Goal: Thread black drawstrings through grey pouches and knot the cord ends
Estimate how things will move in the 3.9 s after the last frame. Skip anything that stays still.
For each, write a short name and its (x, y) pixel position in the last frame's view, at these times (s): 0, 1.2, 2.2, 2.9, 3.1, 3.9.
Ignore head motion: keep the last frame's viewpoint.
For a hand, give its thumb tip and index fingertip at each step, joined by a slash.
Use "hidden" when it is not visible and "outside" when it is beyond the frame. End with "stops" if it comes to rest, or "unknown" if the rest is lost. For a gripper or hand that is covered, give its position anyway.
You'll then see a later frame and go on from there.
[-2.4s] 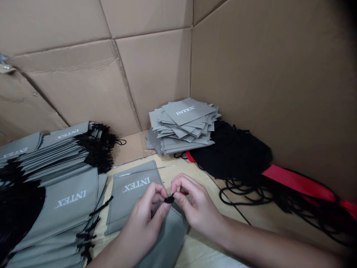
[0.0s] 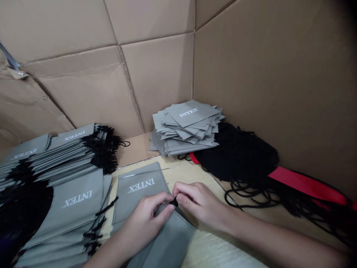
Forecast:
grey INTEX pouch: (167, 242) (164, 239) (161, 242) (164, 239) (165, 237) (159, 241)
left hand: (174, 206)/(179, 207) (171, 200)/(175, 208) (174, 202)/(173, 215) (170, 202)/(165, 220) (171, 203)/(174, 205) (170, 206)/(169, 208)
right hand: (173, 196)/(178, 204) (175, 189)/(186, 202) (175, 187)/(180, 210) (176, 187)/(192, 201) (177, 180)/(188, 204) (170, 194)/(173, 198)

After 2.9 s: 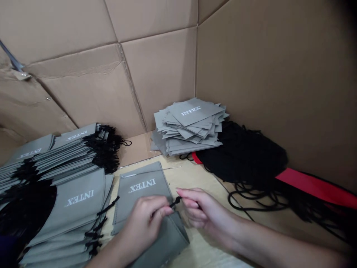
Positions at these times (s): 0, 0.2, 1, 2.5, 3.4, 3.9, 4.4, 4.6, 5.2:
grey INTEX pouch: (165, 242) (166, 240) (160, 244) (136, 256) outside outside outside (142, 263) (141, 264)
knotted black drawstring: (176, 201) (176, 198) (171, 203) (150, 213) hidden hidden hidden (171, 208) (165, 202)
left hand: (171, 203)/(167, 222) (173, 205)/(175, 206) (171, 207)/(170, 209) (166, 199)/(155, 216) (174, 217)/(181, 229) (178, 216)/(177, 224) (177, 226)/(177, 231) (172, 213)/(172, 223) (167, 207)/(160, 212)
right hand: (178, 188)/(194, 203) (179, 181)/(190, 206) (171, 196)/(175, 200) (187, 172)/(201, 189) (165, 209)/(177, 225) (170, 207)/(181, 222) (173, 213)/(186, 226) (173, 199)/(187, 212) (177, 182)/(169, 199)

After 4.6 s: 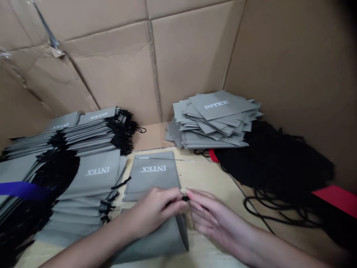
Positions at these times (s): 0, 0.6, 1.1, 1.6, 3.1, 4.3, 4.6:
grey INTEX pouch: (156, 238) (153, 235) (179, 200) (176, 192) (93, 179) (92, 174) (92, 174)
knotted black drawstring: (185, 198) (177, 191) hidden hidden (119, 190) (115, 190) (115, 190)
left hand: (185, 203)/(182, 212) (180, 196)/(172, 200) (150, 158)/(157, 159) (140, 162)/(146, 167) (109, 186)/(107, 194) (232, 163)/(231, 168) (234, 164)/(233, 168)
right hand: (188, 190)/(201, 206) (193, 175)/(181, 190) (194, 170)/(188, 168) (193, 168)/(189, 170) (187, 198)/(176, 190) (239, 153)/(229, 159) (241, 153)/(234, 159)

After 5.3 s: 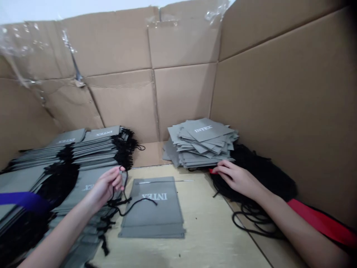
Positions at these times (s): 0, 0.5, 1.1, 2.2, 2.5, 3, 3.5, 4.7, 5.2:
long metal threading needle: (163, 181) (163, 181) (163, 181) (165, 178) (160, 178) (165, 183) (166, 184) (152, 186) (154, 202)
black drawstring: (127, 203) (122, 197) (128, 198) (126, 207) (128, 209) (127, 208) (128, 208) (129, 208) (116, 198)
left hand: (124, 172)/(124, 171) (125, 170)/(121, 183) (138, 187)/(136, 171) (130, 181)/(134, 184) (131, 181)/(128, 191) (133, 181)/(134, 184) (132, 181)/(133, 185) (129, 179)/(126, 184) (130, 183)/(129, 190)
right hand: (220, 172)/(213, 174) (128, 192)/(128, 183) (135, 190)/(130, 179) (145, 181)/(147, 179) (146, 174)/(148, 176) (142, 180)/(144, 179) (141, 179)/(145, 179) (134, 191)/(138, 190) (109, 217)/(114, 193)

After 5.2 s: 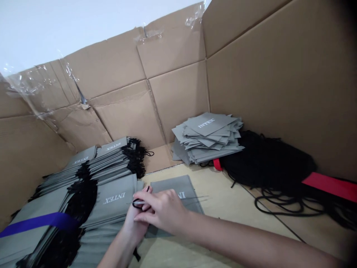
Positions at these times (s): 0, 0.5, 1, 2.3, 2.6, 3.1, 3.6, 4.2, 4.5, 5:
grey INTEX pouch: (177, 194) (177, 194) (174, 201) (170, 201) (171, 198) (172, 197) (171, 198) stops
long metal threading needle: (176, 199) (225, 168) (233, 177) (237, 191) (239, 190) (237, 189) (246, 198) (235, 191) (235, 200) (202, 205)
black drawstring: (138, 204) (168, 195) (188, 196) (180, 197) (181, 194) (183, 193) (185, 194) (188, 192) (192, 197) (186, 190)
left hand: (148, 188)/(148, 196) (158, 187)/(157, 189) (208, 237)/(201, 216) (193, 214)/(200, 216) (193, 211)/(197, 211) (190, 211)/(195, 209) (192, 210)/(197, 205) (187, 203)/(191, 202) (190, 210)/(198, 211) (188, 208)/(195, 210)
right hand: (136, 223)/(135, 199) (187, 171)/(186, 170) (211, 191)/(205, 193) (211, 204)/(203, 204) (211, 202)/(201, 201) (214, 201)/(202, 199) (212, 210)/(199, 204) (208, 201)/(201, 193) (208, 205)/(207, 208) (207, 201)/(204, 201)

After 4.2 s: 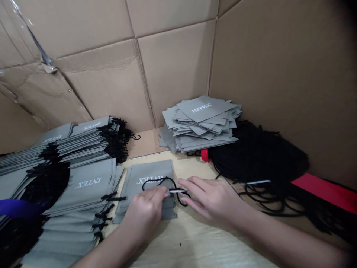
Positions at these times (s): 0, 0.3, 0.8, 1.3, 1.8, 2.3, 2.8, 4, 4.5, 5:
grey INTEX pouch: (147, 186) (148, 188) (147, 187) (150, 186) (161, 176) (161, 176) (158, 177) (161, 177) (167, 170) (183, 143)
long metal threading needle: (219, 187) (216, 196) (180, 198) (175, 197) (160, 181) (159, 180) (156, 178) (159, 179) (162, 176) (187, 132)
black drawstring: (166, 183) (170, 189) (165, 181) (172, 180) (183, 170) (183, 168) (178, 169) (186, 170) (192, 168) (161, 127)
left hand: (164, 195)/(169, 194) (166, 202)/(175, 203) (164, 200)/(171, 202) (168, 199)/(174, 197) (135, 178)/(135, 181) (131, 177)/(131, 178) (128, 171)/(125, 175) (123, 179)/(131, 175) (140, 188)/(139, 191) (223, 188)/(223, 180)
right hand: (187, 195)/(181, 185) (186, 199)/(185, 200) (186, 195)/(182, 193) (191, 193)/(182, 195) (191, 180)/(185, 176) (192, 178)/(195, 185) (186, 178)/(196, 186) (192, 181)/(197, 187) (194, 174)/(198, 181) (222, 144)/(225, 150)

